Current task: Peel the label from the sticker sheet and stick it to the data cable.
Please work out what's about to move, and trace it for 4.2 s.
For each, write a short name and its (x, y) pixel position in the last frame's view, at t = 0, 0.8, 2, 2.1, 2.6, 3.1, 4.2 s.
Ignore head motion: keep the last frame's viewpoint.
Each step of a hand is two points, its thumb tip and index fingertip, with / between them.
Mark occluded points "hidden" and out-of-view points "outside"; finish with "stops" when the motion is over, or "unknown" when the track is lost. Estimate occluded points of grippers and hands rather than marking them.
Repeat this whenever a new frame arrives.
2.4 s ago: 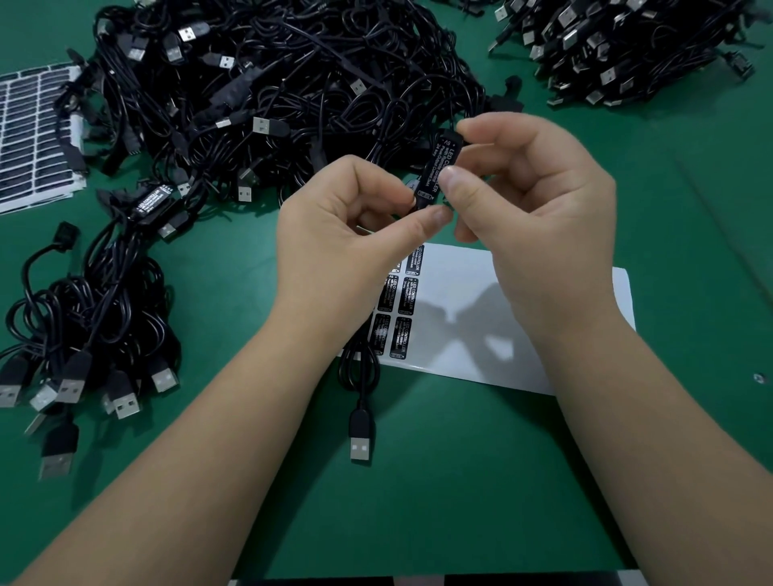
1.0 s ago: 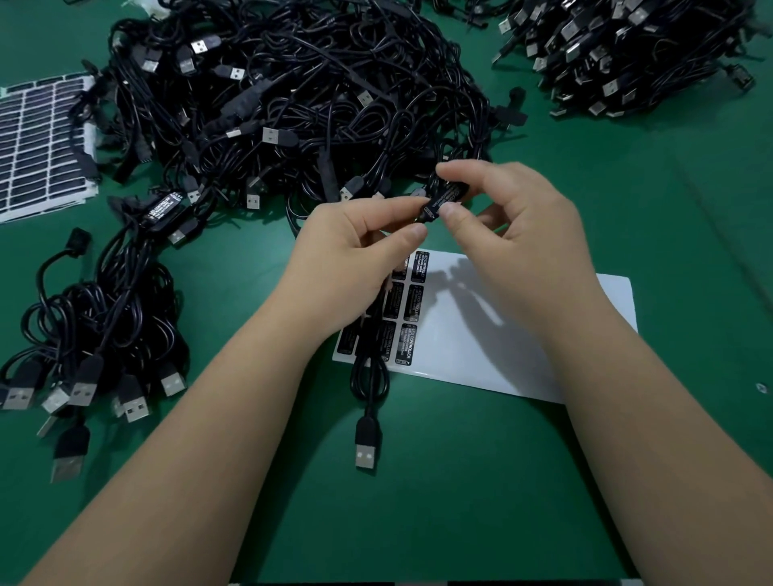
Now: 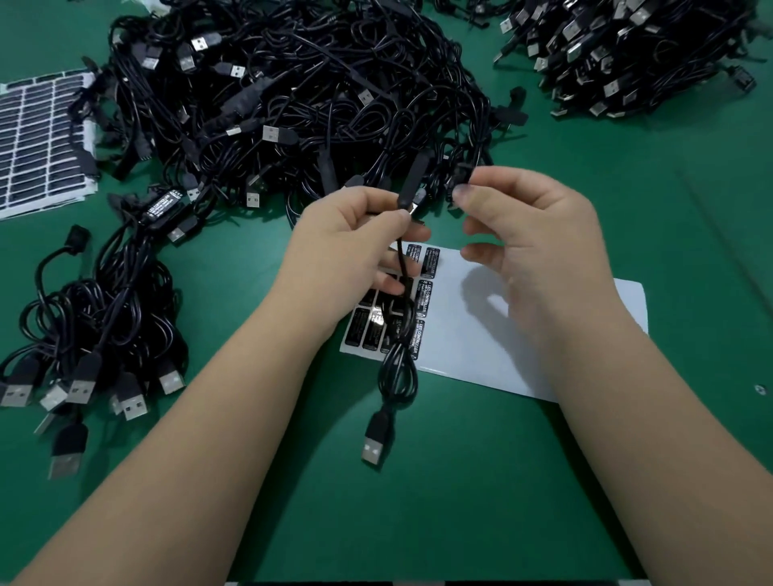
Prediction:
black USB cable: (402, 326) (402, 332) (395, 332) (394, 332) (397, 333) (394, 335) (396, 344)
small black printed label: (461, 179) (447, 191) (445, 190) (443, 191) (445, 187) (439, 188) (446, 184)
left hand: (402, 213)/(410, 206) (432, 222)/(435, 199) (419, 205)/(437, 207) (420, 205)/(433, 210) (407, 219)/(437, 205) (417, 206)/(431, 216) (430, 214)/(445, 220)
right hand: (453, 194)/(459, 180) (444, 191)/(449, 192) (438, 198)/(445, 197) (437, 200)/(442, 195) (440, 194)/(444, 194) (435, 200)/(441, 194) (437, 189)/(447, 182)

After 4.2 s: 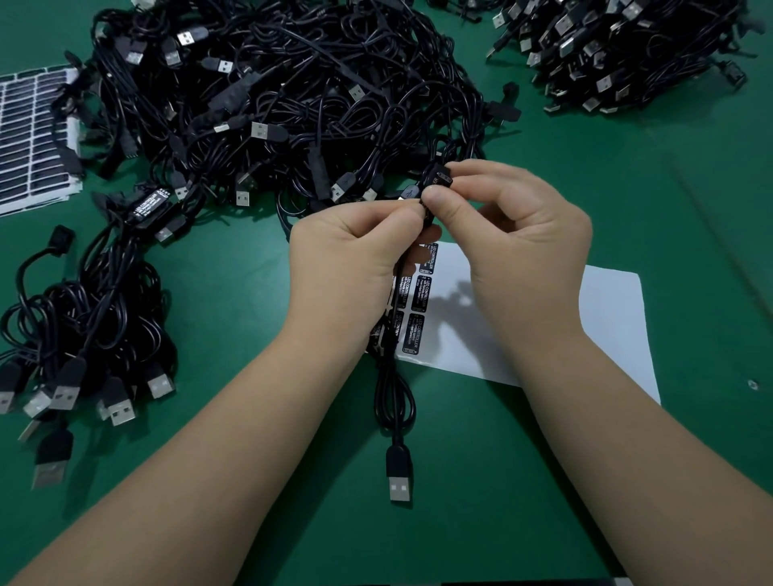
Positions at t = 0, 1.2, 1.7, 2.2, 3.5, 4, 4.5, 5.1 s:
black USB cable: (389, 344) (389, 351) (393, 350) (388, 348) (367, 359) (101, 323) (126, 332) hidden
small black printed label: (437, 181) (437, 185) (439, 185) (434, 195) (428, 216) (155, 212) hidden hidden
white sticker sheet with black labels: (493, 324) (493, 324) (493, 324) (493, 324) (493, 324) (493, 324) (493, 324) (471, 274)
small black printed label: (429, 257) (429, 257) (429, 257) (429, 257) (429, 257) (429, 257) (429, 257) (431, 214)
left hand: (422, 212)/(437, 218) (418, 218)/(438, 226) (422, 217)/(445, 228) (419, 217)/(438, 226) (402, 239)/(431, 226) (150, 228)/(121, 213) (436, 253)/(394, 237) (397, 230)/(424, 222)
right hand: (429, 186)/(439, 180) (428, 190)/(437, 192) (429, 192)/(492, 104) (441, 189)/(431, 161) (479, 166)/(448, 194) (507, 154)/(470, 184) (537, 150)/(494, 181) (451, 195)/(441, 198)

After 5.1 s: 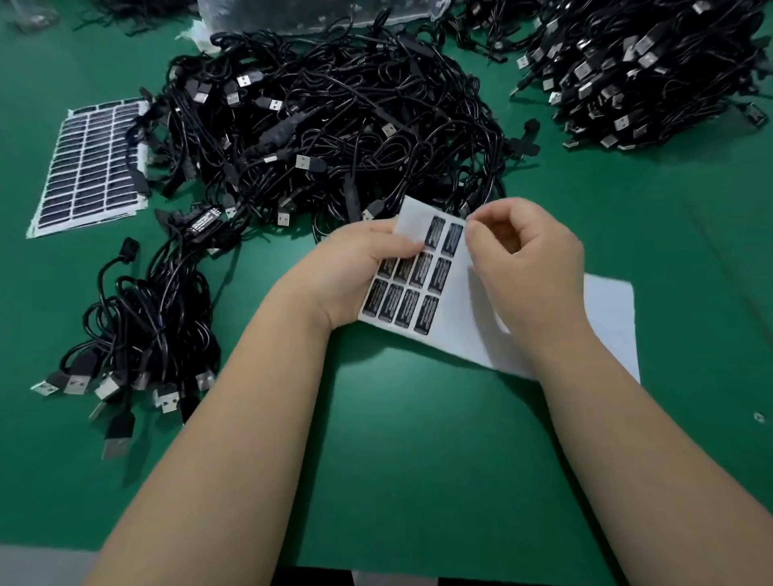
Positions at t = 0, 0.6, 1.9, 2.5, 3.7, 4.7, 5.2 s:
white sticker sheet with black labels: (486, 296) (491, 277) (499, 280) (503, 296) (496, 319) stops
small black printed label: (452, 239) (453, 224) (452, 249) (517, 196) (534, 199) (486, 248) (496, 238)
black USB cable: hidden hidden hidden hidden (411, 171) (418, 248) (399, 232)
left hand: (420, 253)/(445, 247) (423, 257)/(457, 232) (438, 218)/(463, 249) (433, 226)/(406, 268) (414, 178)/(438, 158) (415, 172)/(440, 186) (405, 148)/(429, 135)
right hand: (470, 224)/(461, 227) (469, 217)/(458, 211) (456, 235)/(447, 214) (533, 203)/(526, 193) (537, 200)/(531, 205) (477, 236)/(457, 235) (507, 232)/(487, 237)

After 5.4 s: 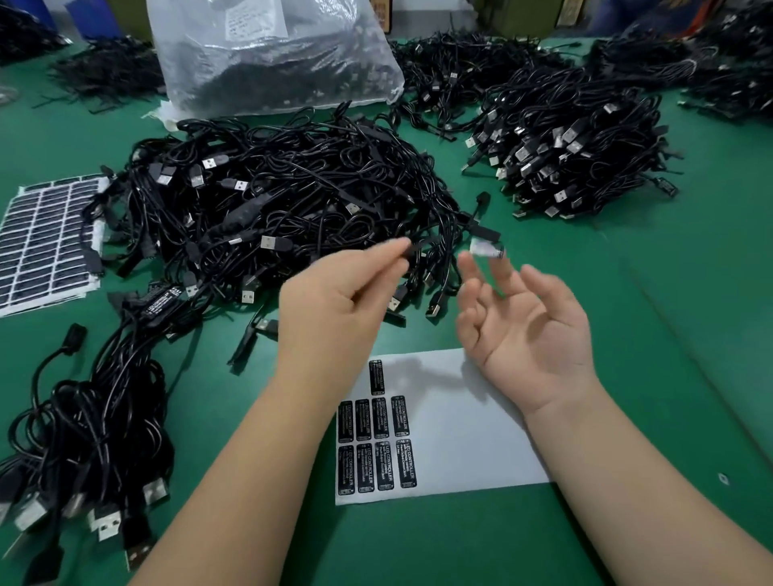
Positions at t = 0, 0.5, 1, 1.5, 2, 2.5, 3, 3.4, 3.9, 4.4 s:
small black printed label: (486, 248) (490, 239) (481, 247) (459, 277) (455, 281) stops
black USB cable: (332, 308) (354, 321) (351, 322) (348, 322) (348, 324) stops
left hand: (397, 260)/(414, 233) (437, 299)/(450, 281) (443, 292)/(450, 273) (429, 285)/(433, 260) (439, 291)/(446, 262) (439, 292)/(445, 266) (442, 295)/(449, 270) stops
right hand: (510, 271)/(487, 255) (474, 275)/(498, 244) (466, 285)/(489, 250) (477, 277)/(477, 271) (470, 279)/(463, 277) (460, 275)/(463, 277) stops

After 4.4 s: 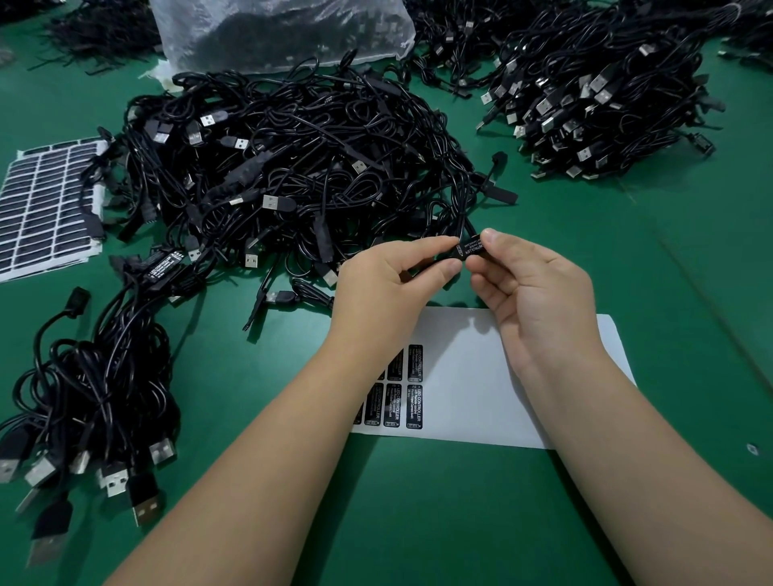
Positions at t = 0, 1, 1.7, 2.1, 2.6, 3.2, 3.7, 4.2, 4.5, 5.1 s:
small black printed label: (472, 245) (471, 246) (470, 234) (470, 244) (469, 245) (471, 246) (461, 252) stops
left hand: (456, 260)/(458, 233) (448, 252)/(462, 238) (431, 240)/(453, 229) (438, 251)/(459, 239) (429, 252)/(452, 235) (434, 252)/(458, 234) (450, 254)/(467, 248) (439, 255)/(455, 252) (439, 257)/(457, 254) (450, 263)/(460, 250)
right hand: (477, 236)/(484, 240) (479, 237)/(485, 241) (471, 234)/(485, 235) (466, 244)/(480, 241) (466, 243)/(481, 243) (464, 248)/(481, 244) (463, 241)/(473, 246) (469, 234)/(477, 245) (470, 234)/(478, 245) (471, 238)/(467, 240)

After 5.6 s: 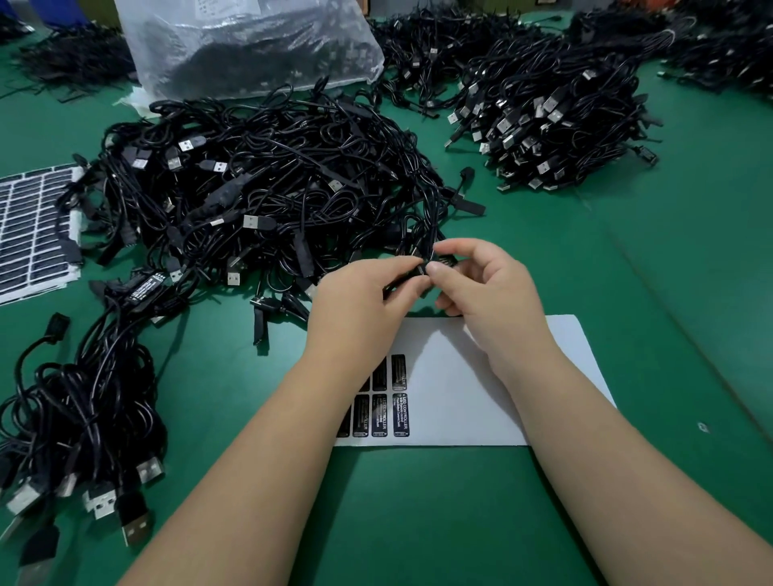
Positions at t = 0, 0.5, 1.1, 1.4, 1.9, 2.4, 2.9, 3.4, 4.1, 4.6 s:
small black printed label: (437, 263) (444, 256) (463, 252) (462, 248) (449, 246) (442, 256) hidden hidden hidden hidden
black USB cable: (336, 302) (336, 299) (342, 308) (337, 309) (334, 305) (314, 328) (121, 401) (119, 397) (113, 385) (113, 385)
black USB cable: hidden hidden hidden hidden hidden hidden (266, 291) (266, 291) (355, 256) (377, 271)
left hand: (425, 270)/(427, 253) (423, 265)/(419, 243) (426, 287)/(426, 288) (406, 274)/(410, 285) (400, 271)/(409, 283) (400, 298)/(378, 295) (105, 309)/(105, 343) (132, 312)/(92, 299) (362, 255)/(367, 248) (370, 284)/(381, 242)
right hand: (428, 263)/(431, 246) (432, 258)/(430, 237) (460, 241)/(461, 214) (449, 248)/(454, 212) (462, 239)/(453, 211) (455, 240)/(441, 233) (418, 278)/(398, 273) (427, 271)/(407, 268) (421, 271)/(411, 254) (420, 265)/(408, 260)

